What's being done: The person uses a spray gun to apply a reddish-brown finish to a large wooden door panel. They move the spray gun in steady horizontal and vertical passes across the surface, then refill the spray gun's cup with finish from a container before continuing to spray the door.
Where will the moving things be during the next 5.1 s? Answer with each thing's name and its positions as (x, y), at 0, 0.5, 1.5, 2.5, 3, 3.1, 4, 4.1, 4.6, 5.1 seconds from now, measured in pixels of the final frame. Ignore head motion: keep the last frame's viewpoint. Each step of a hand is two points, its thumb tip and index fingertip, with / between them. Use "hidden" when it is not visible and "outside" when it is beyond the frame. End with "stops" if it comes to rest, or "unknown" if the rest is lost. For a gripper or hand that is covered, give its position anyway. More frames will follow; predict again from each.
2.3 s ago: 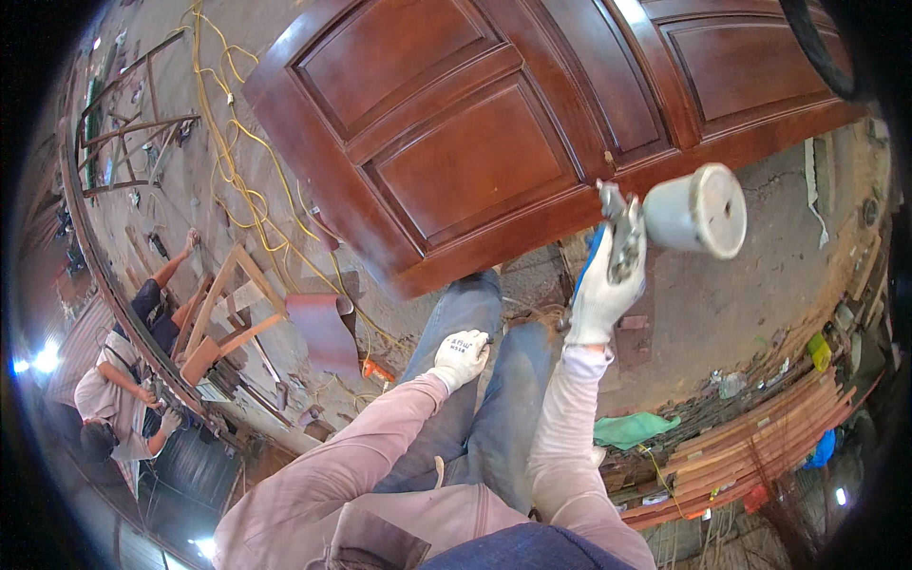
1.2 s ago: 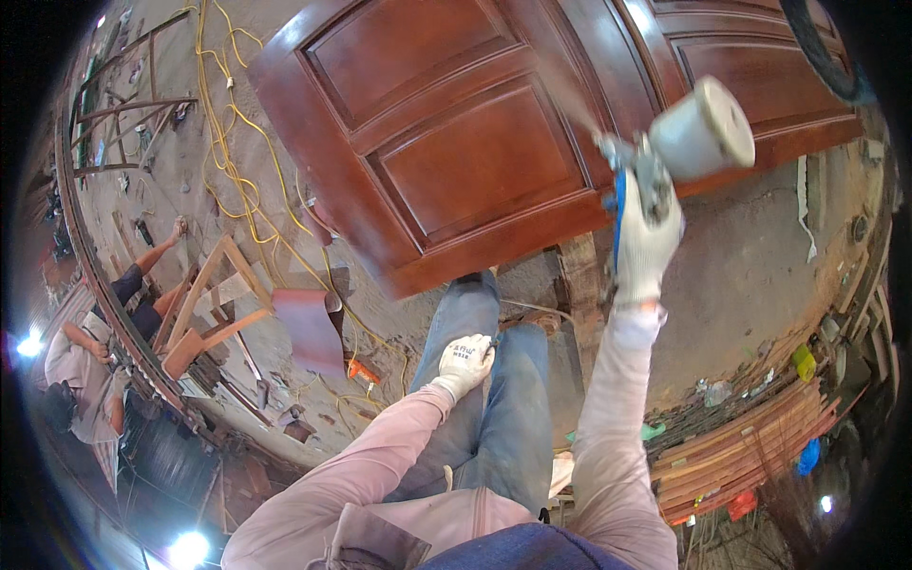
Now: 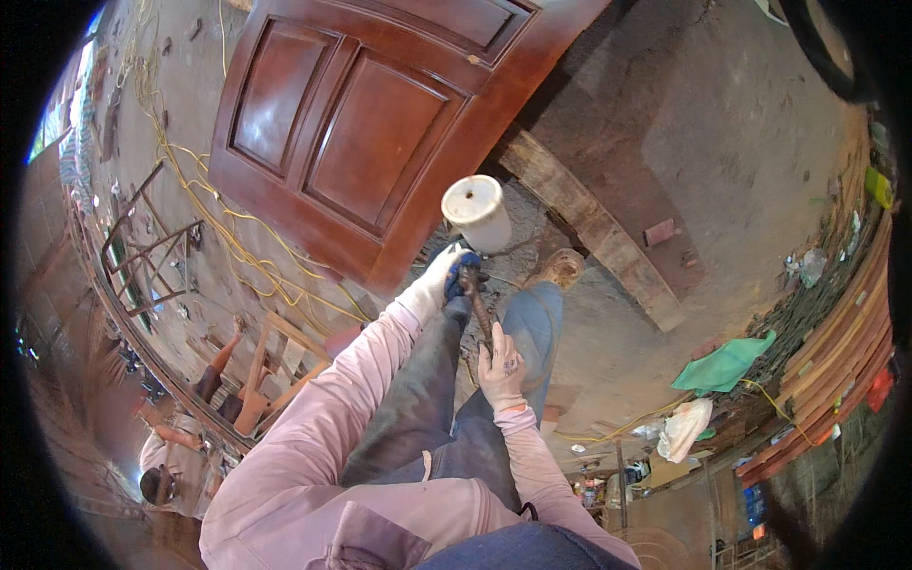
spray gun with white cup: (472, 248) (487, 250) (652, 418) (701, 388) (707, 402) (727, 393) (857, 107) hidden hidden hidden
round white cup lid: (472, 198) (478, 193) (678, 362) (754, 361) (756, 376) (772, 371) hidden hidden hidden hidden
air hose with metal coupler: (487, 333) (515, 353) (640, 477) hidden hidden hidden hidden hidden hidden hidden
left hand: (471, 254)/(476, 248) (487, 265)/(494, 264) (651, 399)/(647, 409) (690, 403)/(680, 391) (701, 423)/(685, 388) (722, 420)/(704, 378) (866, 137)/(844, 101) unknown
right hand: (481, 345)/(496, 320) (501, 350)/(522, 334) (633, 479)/(642, 473) (670, 390)/(671, 385) (651, 392)/(655, 382) (651, 393)/(656, 384) unknown

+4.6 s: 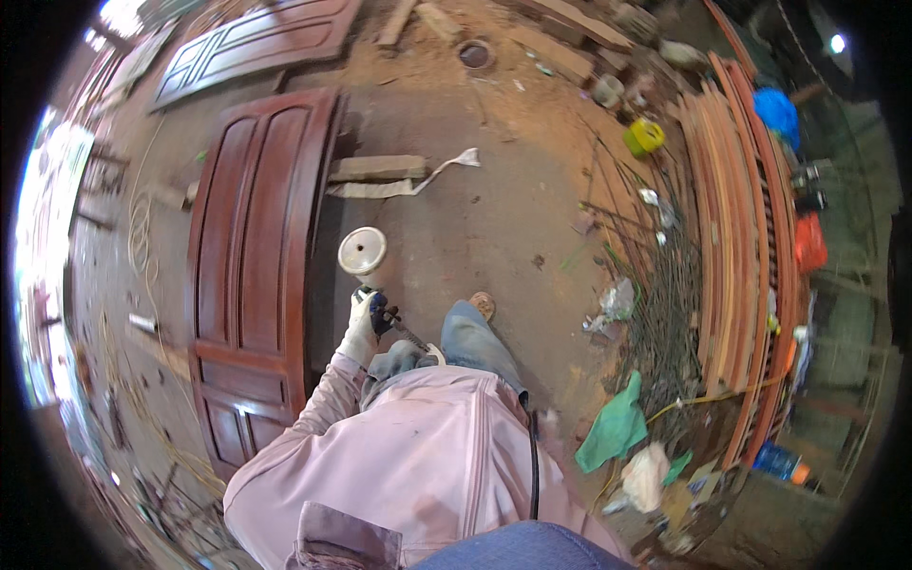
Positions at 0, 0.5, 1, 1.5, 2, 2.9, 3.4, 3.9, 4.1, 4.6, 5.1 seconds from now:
spray gun with white cup: (372, 282) (486, 204) (532, 163) (563, 171) (563, 237) (584, 212) (580, 234) (576, 191) (567, 185) stops
round white cup lid: (362, 249) (493, 175) (554, 164) (562, 211) (568, 265) (601, 227) (610, 244) (612, 194) (603, 189) (600, 201) (604, 198)
left hand: (383, 294)/(379, 286) (481, 215)/(475, 206) (527, 166)/(530, 152) (541, 186)/(553, 184) (532, 237)/(543, 237) (552, 223)/(566, 215) (574, 231)/(576, 231) (564, 199)/(562, 193) (554, 193)/(552, 188) stops
right hand: (542, 400)/(543, 402) (592, 337)/(592, 339) (514, 383)/(511, 388) (576, 184)/(613, 192) (564, 232)/(608, 270) (587, 209)/(632, 201) (590, 254)/(614, 202) (595, 212)/(624, 169) (586, 207)/(614, 164) (592, 218)/(609, 167) (586, 214)/(617, 171)

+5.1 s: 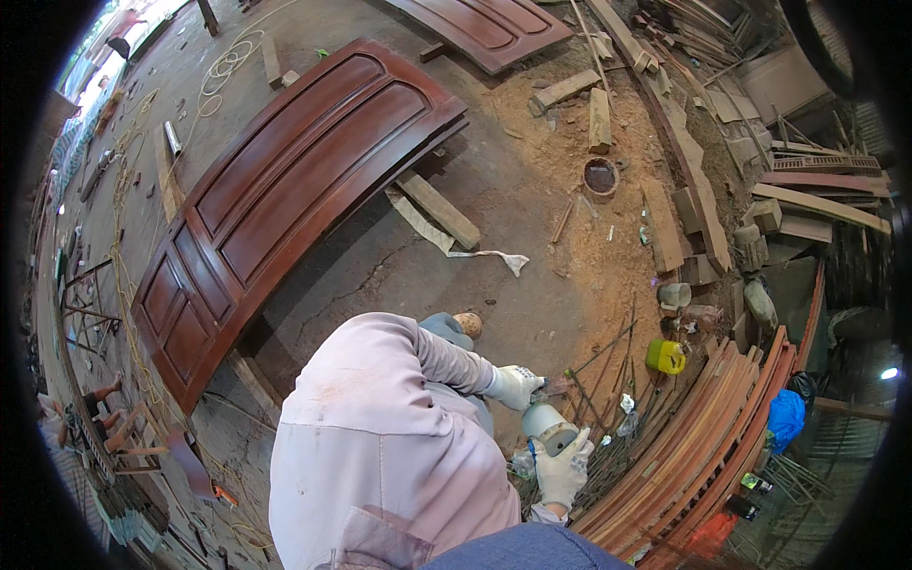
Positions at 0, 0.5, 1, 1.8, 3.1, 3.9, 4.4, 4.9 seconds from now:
spray gun with white cup: (542, 408) (551, 410) (560, 402) (551, 414) (559, 398) (595, 361) (606, 353) (660, 369)
round white cup lid: (560, 439) (565, 437) (575, 428) (564, 438) (573, 423) (614, 382) (621, 371) (663, 389)
left hand: (527, 403)/(534, 391) (531, 402)/(550, 395) (550, 396)/(558, 389) (531, 408)/(557, 402) (550, 395)/(559, 384) (581, 361)/(587, 344) (596, 360)/(605, 344) (657, 369)/(663, 353)
right hand: (533, 443)/(590, 429) (537, 445)/(587, 422) (556, 425)/(599, 412) (535, 442)/(568, 420) (571, 415)/(589, 401) (610, 373)/(640, 364) (591, 429)/(620, 437) (666, 413)/(682, 423)

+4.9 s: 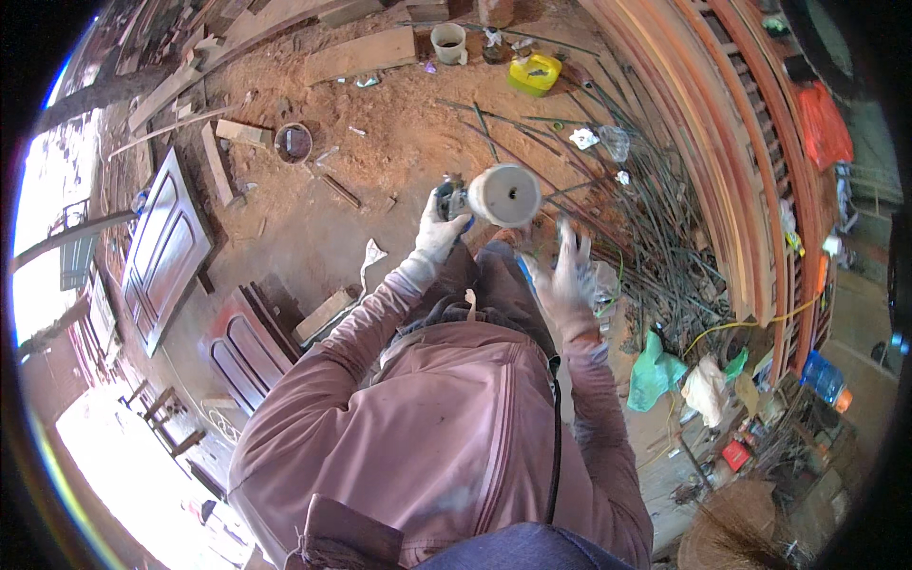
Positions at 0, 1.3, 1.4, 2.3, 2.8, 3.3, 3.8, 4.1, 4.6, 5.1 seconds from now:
spray gun with white cup: (473, 198) (435, 64) (439, 64) (417, 52) (417, 36) (427, 37) (425, 35) (430, 34) (426, 41) (422, 42)
round white cup lid: (510, 195) (453, 29) (473, 16) (477, 111) (478, 108) (514, 120) (515, 128) (512, 120) (508, 108) (508, 108)
left hand: (466, 213)/(452, 187) (427, 67)/(432, 62) (426, 66)/(428, 59) (416, 58)/(401, 52) (422, 46)/(412, 33) (429, 49)/(426, 35) (431, 47)/(428, 34) (431, 45)/(433, 33) (427, 49)/(422, 33) (424, 51)/(418, 35)
right hand: (516, 261)/(562, 218) (455, 55)/(440, 52) (479, 39)/(462, 19) (462, 136)/(483, 103) (465, 128)/(491, 100) (501, 126)/(526, 120) (505, 143)/(529, 132) (484, 95)/(507, 81) (502, 49)/(505, 49) (492, 49)/(501, 44)

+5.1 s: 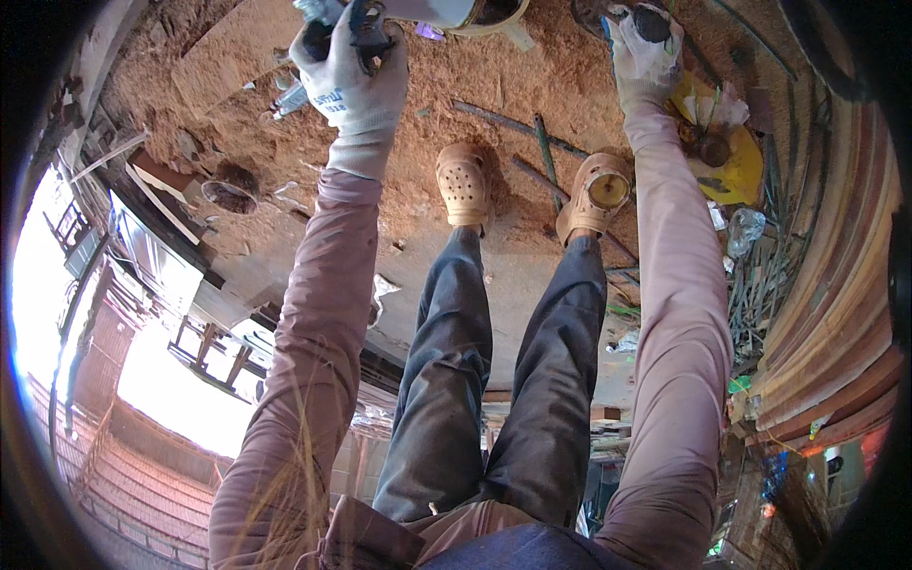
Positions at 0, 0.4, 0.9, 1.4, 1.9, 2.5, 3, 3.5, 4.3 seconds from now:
spray gun with white cup: (379, 14) (383, 16) (438, 89) (474, 110) (486, 111) (487, 112) (493, 114) stops
plastic bottle of dark finish: (627, 23) (612, 61) (556, 235) (557, 278) (569, 278) (579, 278) (584, 283) (589, 283) (594, 284)
left hand: (392, 33)/outside (383, 38)/(348, 20) (423, 115)/(399, 81) (459, 133)/(442, 100) (471, 134)/(452, 99) (473, 135)/(458, 101) (479, 138)/(461, 104) (482, 140)/(464, 105) (483, 141)/(470, 107)
right hand: (605, 15)/(631, 5) (607, 63)/(624, 48) (563, 210)/(586, 165) (558, 248)/(588, 192) (559, 251)/(598, 200) (557, 249)/(605, 213) (555, 253)/(603, 219) (559, 251)/(604, 224) (557, 253)/(595, 225)

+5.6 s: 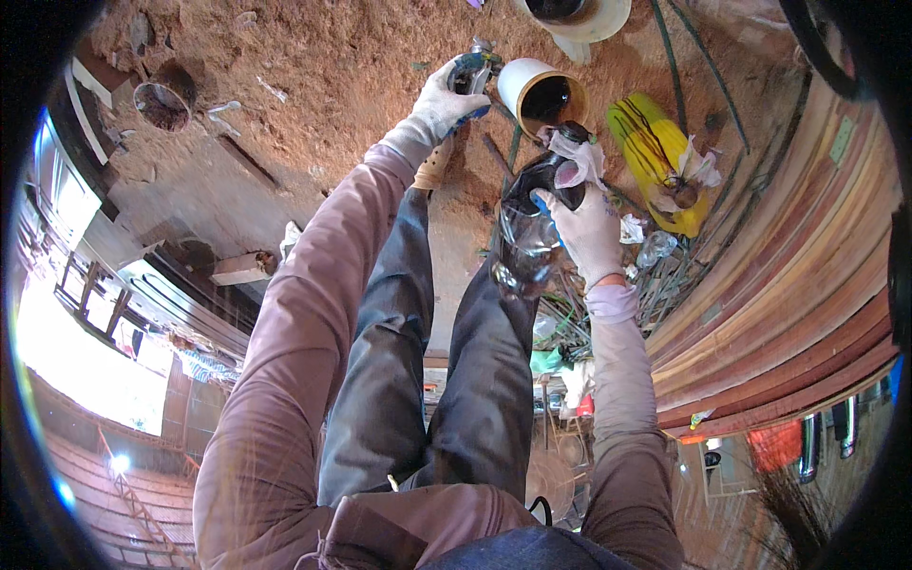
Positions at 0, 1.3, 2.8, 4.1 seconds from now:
spray gun with white cup: (506, 81) (460, 94) (395, 521) (423, 476)
round white cup lid: hidden (556, 184) (388, 551) (412, 475)
plastic bottle of dark finish: (539, 217) (696, 79) hidden hidden
left hand: (489, 99)/(479, 62) (446, 108)/(436, 75) (415, 510)/(383, 489) (426, 462)/(427, 456)
right hand: (538, 196)/(565, 174) (539, 182)/(583, 160) (409, 544)/(352, 564) (416, 491)/(420, 493)

